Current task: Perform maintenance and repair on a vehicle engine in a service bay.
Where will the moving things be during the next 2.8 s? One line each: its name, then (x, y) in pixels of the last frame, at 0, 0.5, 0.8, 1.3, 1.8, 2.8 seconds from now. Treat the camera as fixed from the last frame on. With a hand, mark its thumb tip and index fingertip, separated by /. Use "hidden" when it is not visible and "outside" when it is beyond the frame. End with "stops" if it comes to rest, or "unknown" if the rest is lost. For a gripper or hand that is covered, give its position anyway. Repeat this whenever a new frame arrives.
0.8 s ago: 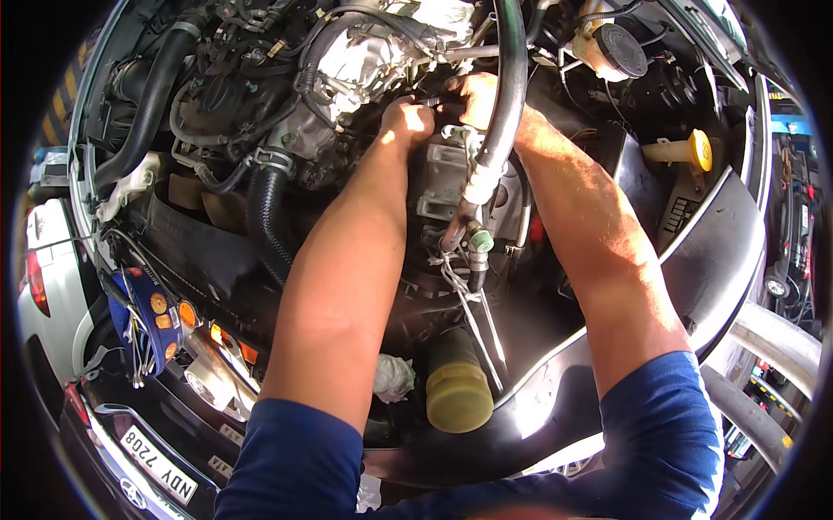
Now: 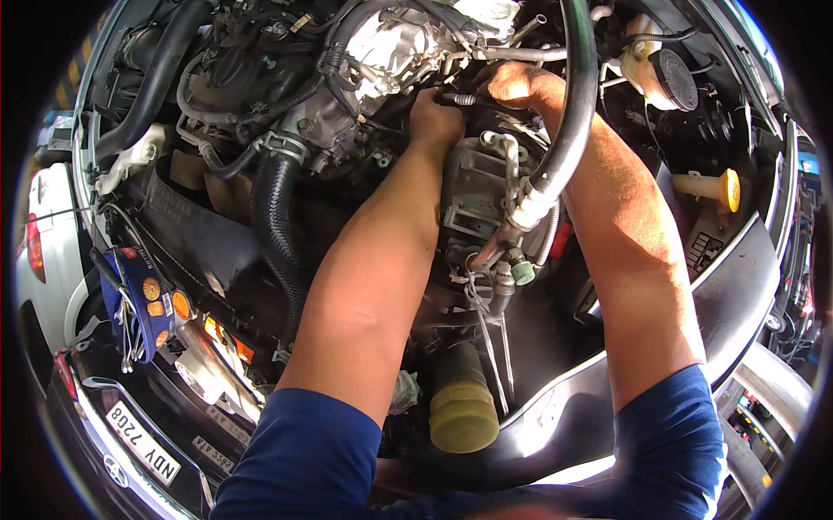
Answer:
black rubber hose with clamp: (474, 101) (491, 108) (500, 112) (501, 124) (509, 117) (522, 120)
left hand: (452, 105)/(442, 92) (458, 109)/(454, 98) (469, 109)/(460, 93) (449, 107)/(438, 98) (472, 112)/(470, 84) (495, 113)/(504, 92)
right hand: (483, 98)/(478, 92) (538, 108)/(530, 96) (687, 255)/(686, 218) (693, 240)/(693, 186) (689, 222)/(683, 164) (690, 209)/(695, 152)

